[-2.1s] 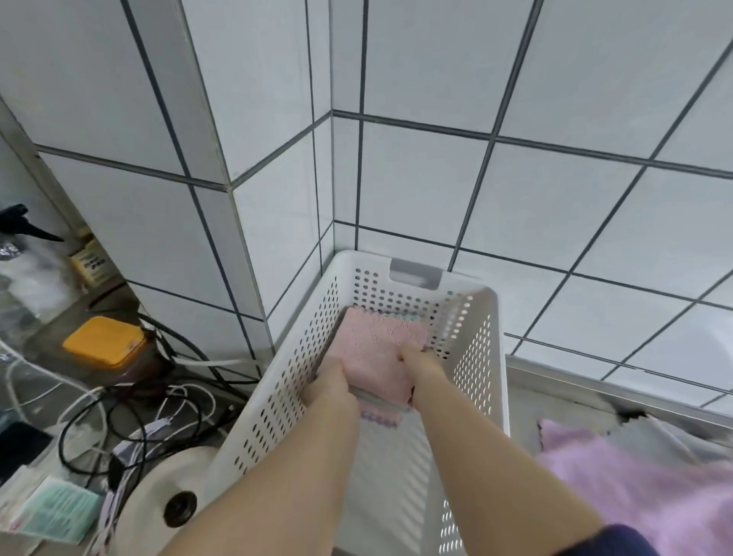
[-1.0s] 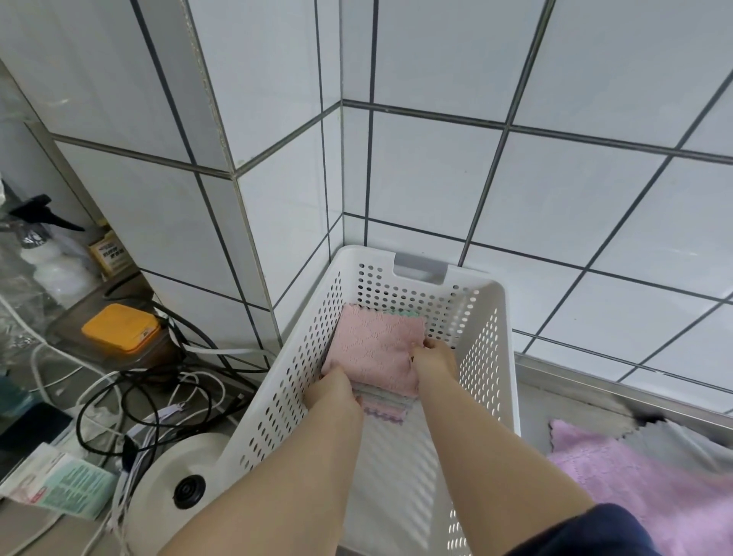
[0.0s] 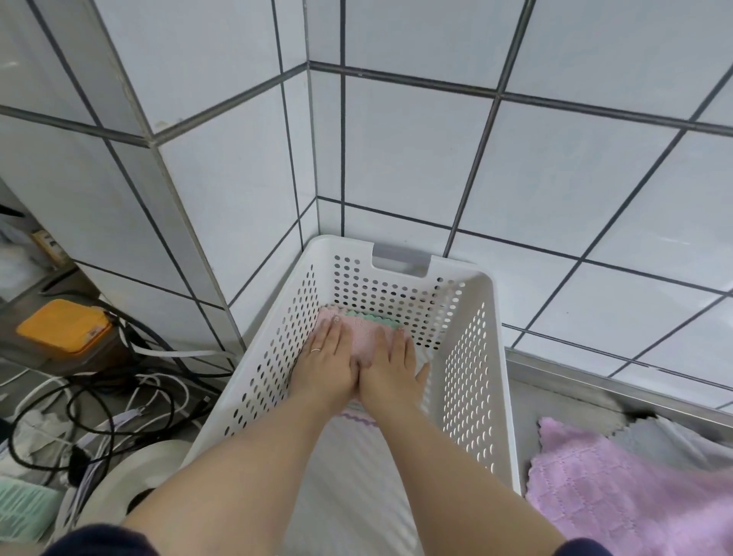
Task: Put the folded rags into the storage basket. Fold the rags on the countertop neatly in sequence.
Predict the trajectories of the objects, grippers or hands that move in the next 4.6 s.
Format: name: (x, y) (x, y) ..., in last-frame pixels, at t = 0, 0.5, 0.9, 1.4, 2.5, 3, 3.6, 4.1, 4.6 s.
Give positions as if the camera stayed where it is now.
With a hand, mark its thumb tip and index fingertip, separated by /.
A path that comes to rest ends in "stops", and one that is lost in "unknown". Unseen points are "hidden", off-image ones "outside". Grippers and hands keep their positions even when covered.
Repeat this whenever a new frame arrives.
stack of folded rags with pink top: (362, 347) (355, 377) (355, 377) (355, 377) (355, 377) hidden hidden hidden hidden
grey and purple rag: (630, 499) (630, 499) (630, 499) (630, 499) (580, 458) (650, 404) outside outside outside
left hand: (352, 350)/(343, 316) (367, 313)/(378, 292) (528, 442)/(573, 451) outside outside outside outside outside outside
right hand: (362, 354)/(385, 326) (418, 315)/(405, 298) (712, 545)/(689, 528) outside outside outside outside outside outside

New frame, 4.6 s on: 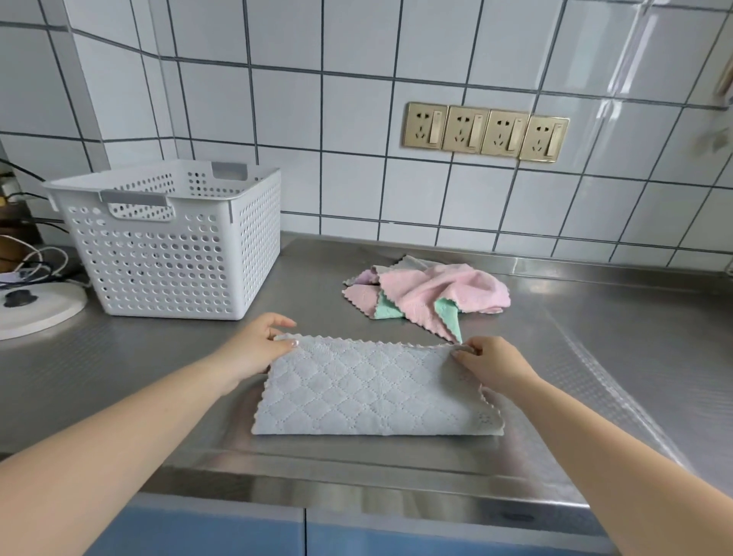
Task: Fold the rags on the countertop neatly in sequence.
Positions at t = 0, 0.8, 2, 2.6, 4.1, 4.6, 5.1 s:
grey and purple rag: (376, 387) (377, 388) (371, 402) (376, 445) (374, 372) (363, 371) (370, 373)
left hand: (295, 339)/(297, 325) (365, 369)/(373, 345) (324, 441)/(349, 432) (291, 489)/(348, 434) (322, 352)/(324, 338) (350, 375)/(353, 345) (327, 374)/(318, 350)
right hand: (456, 351)/(476, 362) (376, 363)/(369, 347) (407, 383)/(380, 379) (468, 486)/(417, 438) (396, 345)/(412, 335) (364, 363)/(357, 346) (404, 370)/(404, 364)

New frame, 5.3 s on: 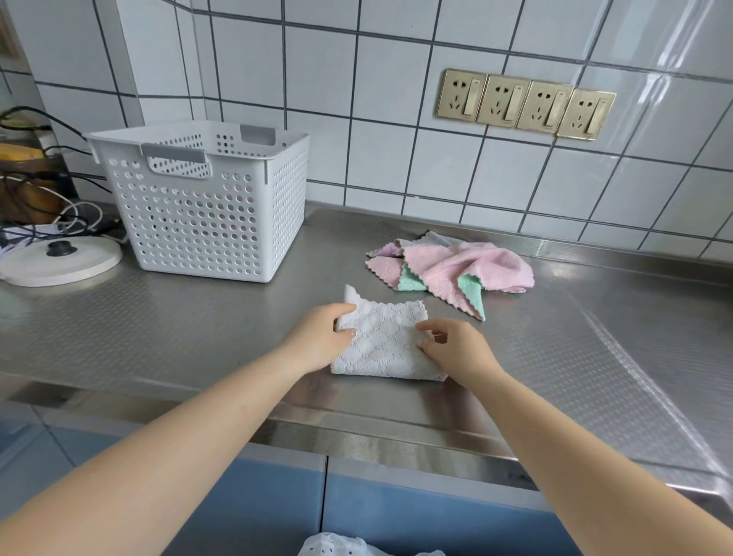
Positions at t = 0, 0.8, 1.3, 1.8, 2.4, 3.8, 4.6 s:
grey and purple rag: (385, 339) (233, 320) (240, 327) (206, 320) stops
green and pink rag: (464, 269) (464, 269) (464, 269) (464, 269) (471, 259) (520, 195) (437, 348)
left hand: (352, 329)/(353, 303) (197, 304)/(193, 279) (216, 301)/(216, 273) (390, 289)/(395, 280) (435, 280)/(440, 258) (452, 177)/(455, 179) (348, 351)/(356, 353)
right hand: (419, 341)/(414, 327) (260, 326)/(261, 315) (269, 311)/(268, 302) (448, 300)/(441, 296) (477, 273)/(476, 279) (629, 119)/(603, 113) (559, 398)/(563, 398)

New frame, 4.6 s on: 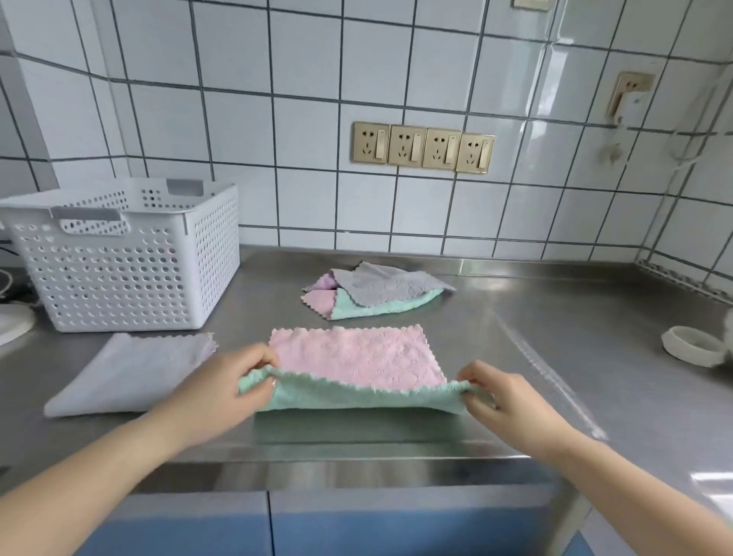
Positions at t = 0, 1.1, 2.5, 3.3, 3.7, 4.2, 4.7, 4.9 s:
green and pink rag: (357, 369) (361, 382) (354, 379) (357, 420) (358, 426) (358, 363) (351, 367) (352, 366)
left hand: (270, 384)/(275, 383) (286, 347)/(285, 329) (368, 413)/(378, 396) (299, 403)/(308, 402) (284, 472)/(337, 423) (316, 366)/(311, 385) (312, 349)/(326, 342) (318, 349)/(323, 336)
right hand: (464, 397)/(463, 395) (430, 348)/(428, 342) (376, 362)/(365, 353) (406, 402)/(382, 400) (432, 472)/(388, 423) (404, 349)/(415, 373) (383, 345)/(393, 359) (382, 342)/(393, 357)

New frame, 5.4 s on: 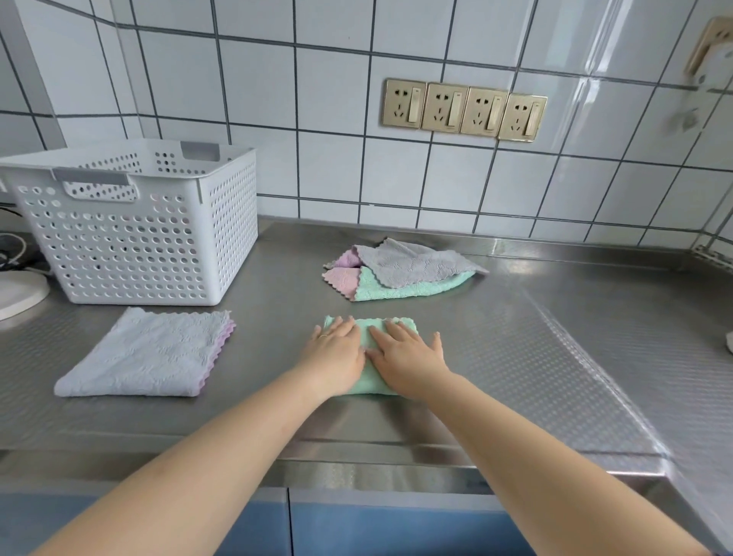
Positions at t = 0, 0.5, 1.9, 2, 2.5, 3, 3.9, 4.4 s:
green and pink rag: (370, 355) (375, 357) (169, 345) (170, 346) (171, 347) (177, 351) (158, 346) (158, 346)
left hand: (358, 342)/(355, 319) (337, 347)/(328, 323) (121, 333)/(130, 303) (124, 335)/(131, 305) (124, 335)/(131, 308) (162, 336)/(161, 307) (353, 289)/(356, 287) (335, 263)/(339, 253)
right hand: (369, 344)/(371, 326) (411, 354)/(421, 328) (200, 337)/(207, 321) (201, 343)/(207, 326) (199, 350)/(208, 330) (165, 346)/(187, 318) (402, 290)/(399, 283) (385, 279)/(385, 283)

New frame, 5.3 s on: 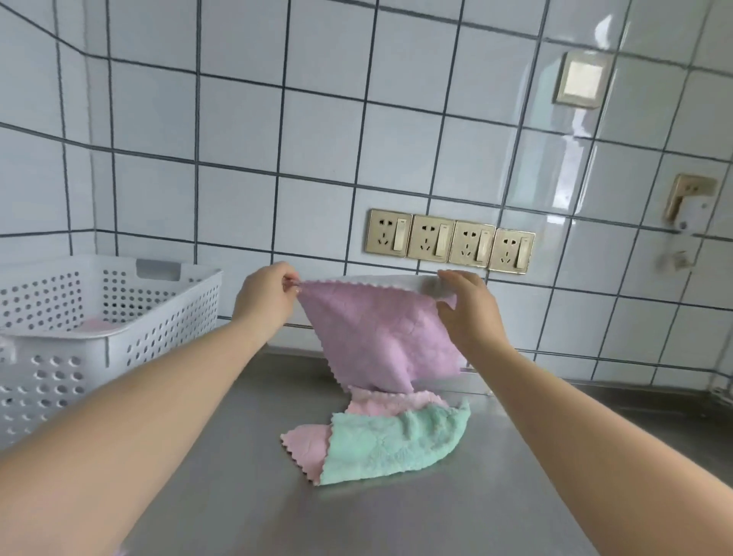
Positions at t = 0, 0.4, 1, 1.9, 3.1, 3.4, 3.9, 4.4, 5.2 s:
grey and purple rag: (384, 330) (363, 382) outside outside outside outside outside outside outside
left hand: (292, 286)/(298, 283) (258, 278)/(268, 278) outside outside/(247, 517) outside outside outside outside outside/(278, 514)
right hand: (447, 303)/(442, 271) (478, 343)/(460, 324) outside outside outside outside outside outside outside

